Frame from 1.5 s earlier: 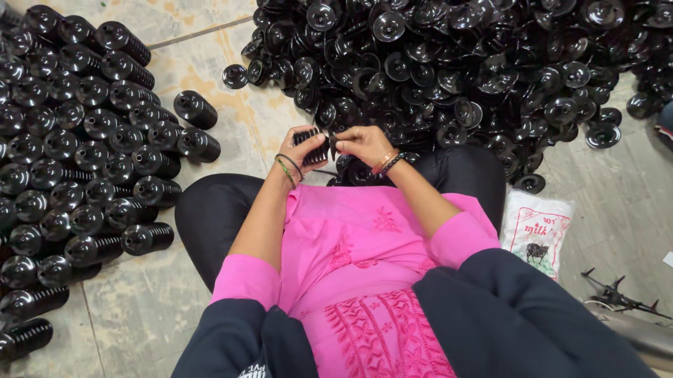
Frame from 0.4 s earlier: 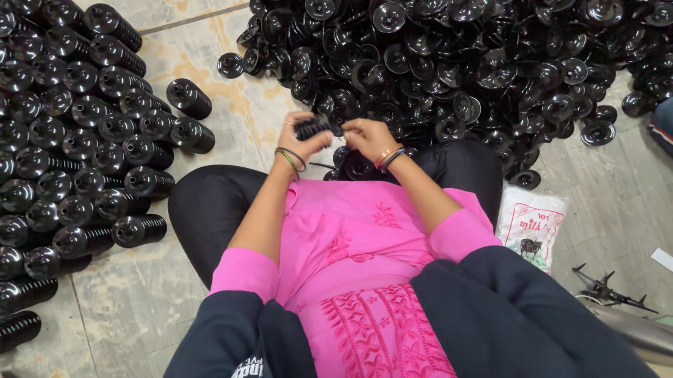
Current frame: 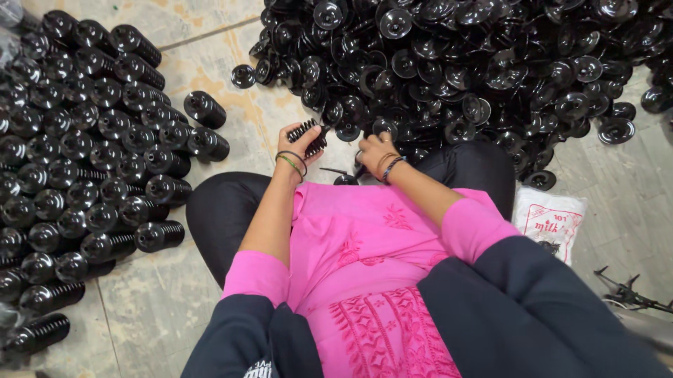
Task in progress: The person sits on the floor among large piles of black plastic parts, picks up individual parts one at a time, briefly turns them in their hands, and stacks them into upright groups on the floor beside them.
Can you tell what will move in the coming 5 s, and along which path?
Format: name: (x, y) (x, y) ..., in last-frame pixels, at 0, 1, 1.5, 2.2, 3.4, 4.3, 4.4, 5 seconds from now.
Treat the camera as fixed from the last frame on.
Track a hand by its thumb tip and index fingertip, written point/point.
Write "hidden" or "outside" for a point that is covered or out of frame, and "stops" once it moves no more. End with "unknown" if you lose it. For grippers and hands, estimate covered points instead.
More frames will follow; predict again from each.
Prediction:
stack of black plastic discs: (307, 138) (321, 140) (326, 140) (326, 141) (328, 139) (298, 143) (274, 136) (234, 128)
left hand: (318, 129)/(300, 126) (322, 129)/(318, 125) (334, 138)/(320, 126) (328, 134)/(322, 124) (329, 129)/(319, 111) (239, 127)/(240, 123) (240, 126)/(243, 122) (301, 113)/(300, 115)
right hand: (368, 161)/(364, 161) (349, 129)/(351, 116) (349, 131)/(349, 130) (359, 141)/(352, 113) (352, 138)/(349, 129) (296, 160)/(311, 133) (269, 153)/(275, 124) (335, 169)/(341, 165)

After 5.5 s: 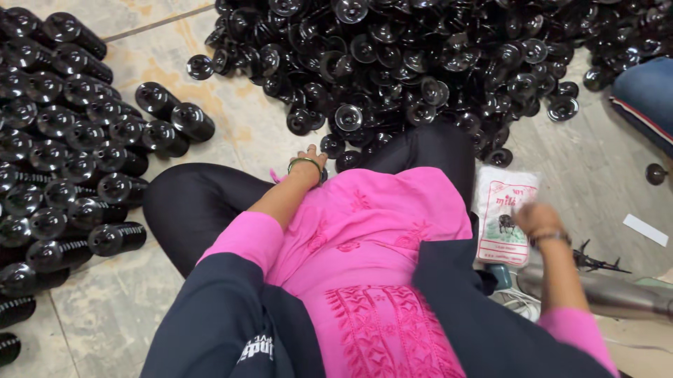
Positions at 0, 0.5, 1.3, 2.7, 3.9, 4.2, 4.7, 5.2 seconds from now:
left hand: (318, 174)/(324, 156) (314, 166)/(297, 162) (309, 125)/(304, 122) (309, 126)/(313, 126) (303, 118)/(296, 123) (304, 116)/(306, 123) (317, 130)/(307, 121) (296, 117)/(300, 118)
right hand: (508, 208)/(519, 215) (344, 147)/(351, 141) (313, 148)/(308, 123) (323, 132)/(319, 132) (346, 114)/(352, 111) (321, 135)/(326, 133) (325, 124)/(325, 116) (327, 131)/(328, 109)

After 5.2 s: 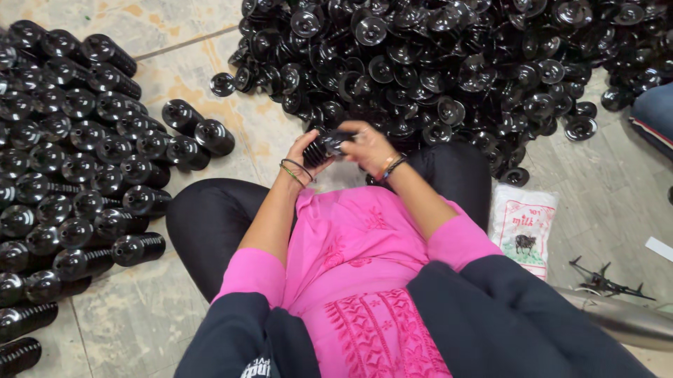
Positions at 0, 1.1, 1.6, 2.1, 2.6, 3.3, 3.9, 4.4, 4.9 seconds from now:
left hand: (312, 132)/(316, 133) (307, 131)/(303, 133) (327, 149)/(319, 138) (313, 139)/(303, 137) (323, 146)/(317, 139) (310, 135)/(301, 134) (323, 144)/(314, 134) (330, 148)/(318, 134) (315, 136)/(303, 133)
right hand: (343, 146)/(343, 125) (341, 135)/(346, 114) (333, 147)/(327, 147) (365, 123)/(369, 111) (347, 152)/(338, 142) (342, 155)/(335, 149) (342, 136)/(338, 135) (343, 141)/(342, 141) (360, 155)/(362, 146)

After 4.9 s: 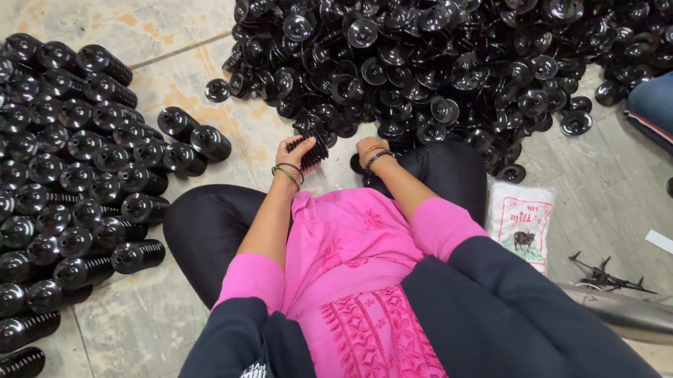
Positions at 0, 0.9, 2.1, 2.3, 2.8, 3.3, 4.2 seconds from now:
stack of black plastic discs: (309, 151) (318, 155) (260, 171) (206, 167) (224, 170) stops
left hand: (312, 138)/(300, 136) (322, 147)/(313, 138) (278, 183)/(264, 151) (228, 169)/(215, 156) (317, 189)/(290, 166) (315, 161)/(289, 144) (319, 162)/(318, 152)
right hand: (358, 156)/(359, 147) (340, 151)/(333, 144) (385, 131)/(388, 120) (458, 122)/(475, 115) (406, 131)/(427, 115) (379, 117)/(386, 92) (305, 129)/(300, 120)

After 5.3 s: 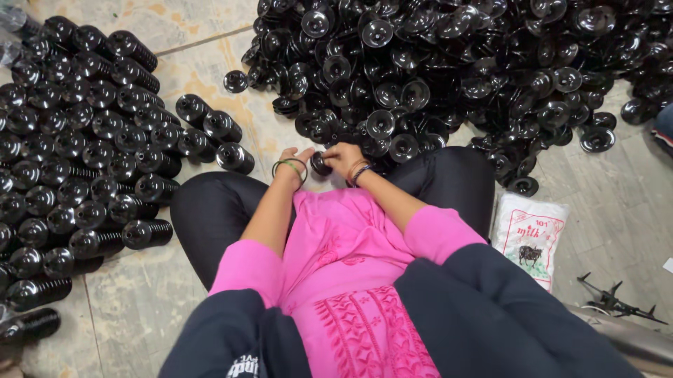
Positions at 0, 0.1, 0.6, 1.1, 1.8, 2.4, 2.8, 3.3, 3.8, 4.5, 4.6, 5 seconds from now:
stack of black plastic discs: (320, 163) (312, 168) (309, 162) (320, 158) (310, 154) (324, 155) (324, 154) (309, 150) (318, 156) (303, 145) (295, 151) (318, 146)
left hand: (317, 142)/(305, 144) (313, 143)/(317, 154) (312, 134)/(313, 150) (314, 131)/(323, 143) (297, 123)/(310, 134) (312, 129)/(324, 140) (318, 132)/(324, 139) (315, 130)/(308, 130) (324, 135)/(321, 138) (307, 127)/(299, 126) (292, 126)/(286, 131) (307, 124)/(311, 132)
right hand: (321, 159)/(317, 151) (314, 164)/(309, 154) (345, 138)/(347, 136) (328, 152)/(320, 143) (324, 128)/(324, 124) (334, 148)/(331, 143) (334, 140)/(331, 140) (343, 125)/(341, 119) (336, 139)/(335, 132) (308, 120)/(312, 114) (298, 122)/(308, 112) (327, 148)/(326, 130)

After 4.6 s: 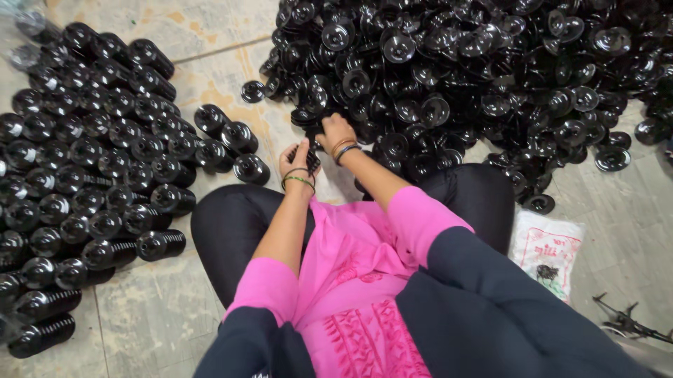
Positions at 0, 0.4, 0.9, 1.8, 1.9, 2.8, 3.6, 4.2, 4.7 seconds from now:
stack of black plastic discs: (307, 161) (331, 156) (332, 164) (330, 161) (329, 161) (329, 165) (289, 151) (312, 148) (309, 150)
left hand: (305, 136)/(299, 141) (321, 134)/(323, 142) (346, 160)/(335, 148) (340, 153)/(328, 145) (341, 154)/(328, 146) (333, 149)/(325, 147) (284, 136)/(272, 142) (310, 132)/(295, 137) (313, 134)/(297, 137)
right hand: (311, 133)/(321, 122) (340, 159)/(339, 141) (350, 155)/(344, 161) (343, 152)/(341, 151) (342, 150)/(340, 151) (352, 160)/(342, 146) (290, 131)/(287, 122) (396, 162)/(399, 140) (381, 167)/(399, 136)

